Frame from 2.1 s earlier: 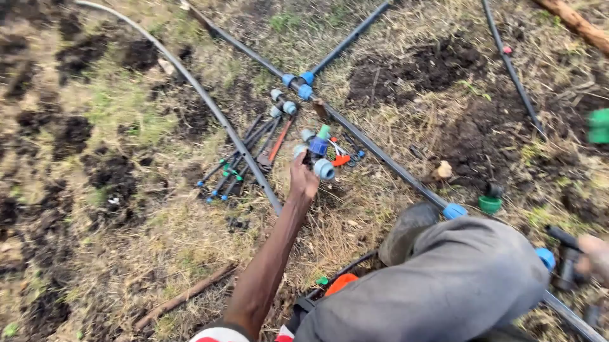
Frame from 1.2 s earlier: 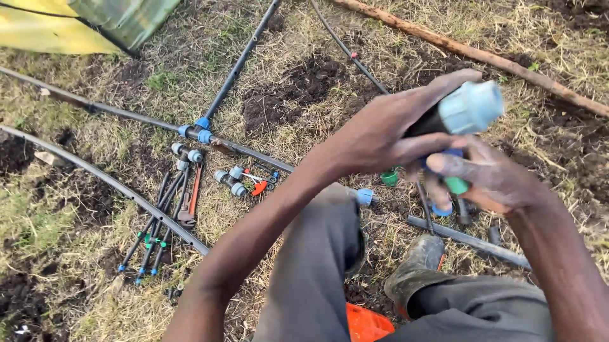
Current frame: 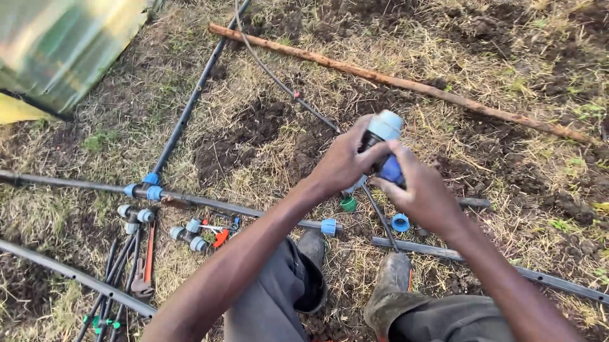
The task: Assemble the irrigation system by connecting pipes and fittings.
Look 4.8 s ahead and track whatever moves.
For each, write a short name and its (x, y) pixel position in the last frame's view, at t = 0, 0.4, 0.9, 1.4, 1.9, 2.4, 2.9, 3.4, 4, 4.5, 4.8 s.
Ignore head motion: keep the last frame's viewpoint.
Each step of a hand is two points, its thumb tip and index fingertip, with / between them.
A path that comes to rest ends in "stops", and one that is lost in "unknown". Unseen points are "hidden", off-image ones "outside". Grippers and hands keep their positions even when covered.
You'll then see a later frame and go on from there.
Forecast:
black tee fitting with light blue ends: (369, 152) (368, 153) (365, 150) (364, 150) (365, 149) (366, 148) (363, 144) (355, 138) (355, 142) (332, 127) (329, 128)
dark blue compression nut: (391, 169) (394, 169) (392, 164) (394, 162) (395, 163) (397, 163) (402, 162) (417, 185) (404, 208) hidden hidden
short light green pipe stub: (410, 188) (409, 182) (412, 174) (411, 172) (414, 172) (415, 174) (405, 167) (395, 160) (389, 171) (379, 178) (381, 173)
small white grip ring: hidden hidden hidden hidden hidden hidden hidden (379, 153) (375, 160) (373, 173) (374, 169)
left hand: (399, 151)/(386, 123) (396, 150)/(381, 123) (386, 137)/(372, 121) (385, 135)/(373, 127) (385, 133)/(370, 121) (386, 133)/(372, 124) (383, 131)/(369, 121) (370, 123)/(360, 106) (370, 129)/(361, 106) (346, 109)/(340, 92) (337, 109)/(340, 112)
right hand: (373, 189)/(382, 149) (379, 192)/(387, 156) (388, 185)/(394, 150) (392, 179)/(390, 147) (385, 182)/(395, 143) (390, 180)/(392, 147) (396, 176)/(397, 143) (412, 159)/(392, 165) (381, 189)/(382, 198) (379, 198)/(385, 210) (381, 193)/(389, 203)

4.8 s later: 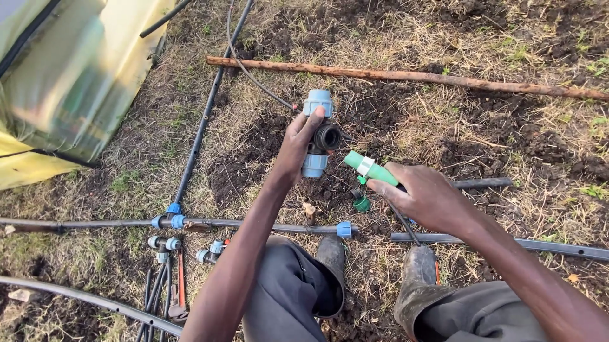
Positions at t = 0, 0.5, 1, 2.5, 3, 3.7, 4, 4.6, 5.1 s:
black tee fitting with light blue ends: (318, 135) (342, 162) (355, 178) (329, 165) (320, 175) (309, 171) (332, 174) (341, 171) (337, 165)
dark blue compression nut: hidden hidden hidden hidden hidden (384, 183) (374, 182) (363, 182) (367, 172)
short light green pipe stub: (371, 169) (382, 171) (388, 184) (393, 169) (371, 172) (343, 213) stops
small white grip ring: (364, 166) (374, 166) hidden (352, 163) (339, 170) (324, 164) (348, 166) (353, 158) hidden
left hand: (320, 116)/(326, 117) (371, 176)/(369, 140) (376, 191)/(381, 169) (355, 173)/(358, 147) (353, 170)/(348, 149) (333, 154)/(328, 145) (356, 157)/(350, 146) (368, 141)/(356, 142) (351, 130)/(347, 133)
right hand: (374, 189)/(385, 197) (386, 189)/(401, 196) (392, 200)/(391, 190) (395, 184)/(414, 188) (374, 187)/(381, 187) (369, 156)/(365, 165) (368, 208)/(370, 174) (363, 202)/(356, 166) (357, 181)/(363, 153)

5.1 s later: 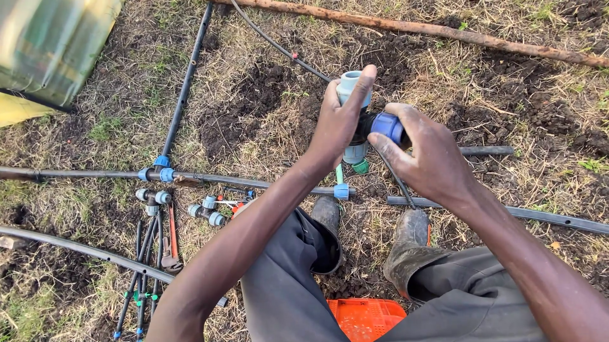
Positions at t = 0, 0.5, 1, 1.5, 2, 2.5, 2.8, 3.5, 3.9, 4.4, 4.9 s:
black tee fitting with light blue ends: (355, 120) (359, 120) (361, 121) (376, 127) (392, 124) (276, 132) (268, 158) (284, 158) stops
dark blue compression nut: (386, 129) (389, 134) (384, 133) (376, 143) (389, 149) (276, 126) (272, 156) (292, 151) stops
small white grip ring: hidden hidden hidden (391, 113) (428, 127) (444, 181) (412, 205) (395, 197) stops
left hand: (380, 76)/(366, 83) (389, 79)/(367, 83) (380, 75)/(371, 86) (369, 81)/(386, 94) (395, 77)/(403, 97) (256, 109)/(264, 118) (264, 135)/(261, 146) (389, 178)/(394, 172) (390, 195)/(395, 194) stops
right hand: (377, 139)/(385, 107) (405, 105)/(376, 131) (391, 123)/(402, 109) (428, 121)/(429, 113) (433, 134)/(428, 127) (447, 181)/(449, 178) (416, 204)/(416, 203) (396, 198)/(400, 198) (393, 197)/(397, 197) (398, 190)/(404, 193) (395, 198)/(402, 203)

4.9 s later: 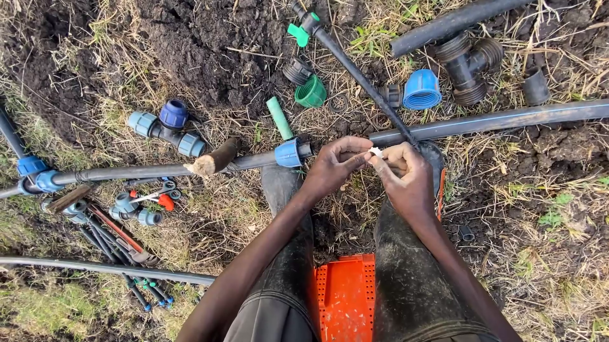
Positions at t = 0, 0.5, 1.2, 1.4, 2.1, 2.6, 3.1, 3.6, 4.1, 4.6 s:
small white grip ring: (375, 152) (363, 149) (359, 146) (360, 148) (360, 154) (361, 154) (359, 146) (372, 156) (372, 149) (365, 149)
long black pipe with blue stripe: (509, 118) (509, 118) (499, 124) (501, 128) (500, 129) (499, 130) (495, 125) stops
left hand: (369, 158)/(369, 144) (353, 146)/(360, 140) (349, 145)/(357, 140) (349, 146)/(357, 143) (346, 153)/(356, 154) (347, 155)/(357, 156) (351, 143)/(357, 143) (372, 154)/(373, 143) (376, 158)/(374, 128) (355, 148)/(361, 140)
right hand: (377, 160)/(389, 168) (407, 147)/(412, 150) (408, 149)/(408, 134) (410, 154)/(412, 144) (406, 156)/(405, 145) (405, 155)/(404, 144) (407, 156)/(405, 135) (381, 158)/(383, 145) (376, 153)/(381, 145) (371, 159)/(374, 157)

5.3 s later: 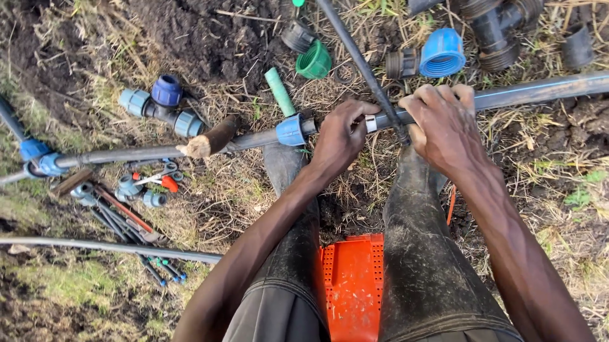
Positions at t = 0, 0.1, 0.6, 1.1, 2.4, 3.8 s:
small white grip ring: (371, 123) (371, 126) (373, 130) (375, 133) (367, 138) hidden
thin black tube with green valve: (356, 57) (356, 57) (356, 57) (356, 57) (356, 57) (317, 156)
long black pipe with blue stripe: (514, 96) (518, 97) (516, 106) (502, 111) (449, 130) hidden
left hand: (363, 123)/(378, 110) (362, 124)/(378, 113) (369, 133)/(378, 125) (371, 133)/(380, 117) (366, 139)/(374, 125) (341, 168)/(370, 147)
right hand: (411, 126)/(407, 108) (412, 131)/(408, 116) (387, 144)/(394, 123) (372, 145)/(391, 126) (367, 140)/(372, 138) unknown

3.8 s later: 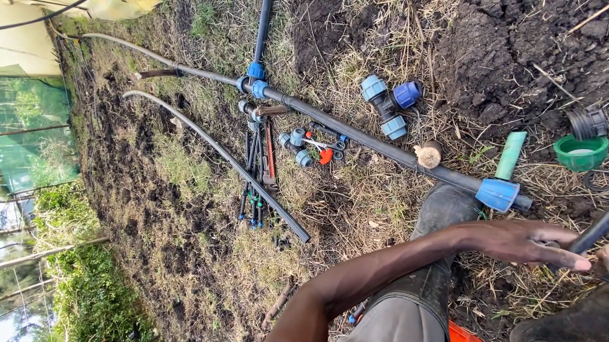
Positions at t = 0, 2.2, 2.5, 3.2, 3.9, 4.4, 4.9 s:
small white grip ring: hidden (511, 169) (510, 167) (548, 133) stops
thin black tube with green valve: (590, 237) (455, 103) stops
bright blue compression nut: outside outside outside outside outside (603, 218) (590, 218)
left hand: (570, 260)/(593, 259) (510, 157)/(513, 164) (509, 158)/(522, 158) (520, 161)/(514, 157) outside outside outside

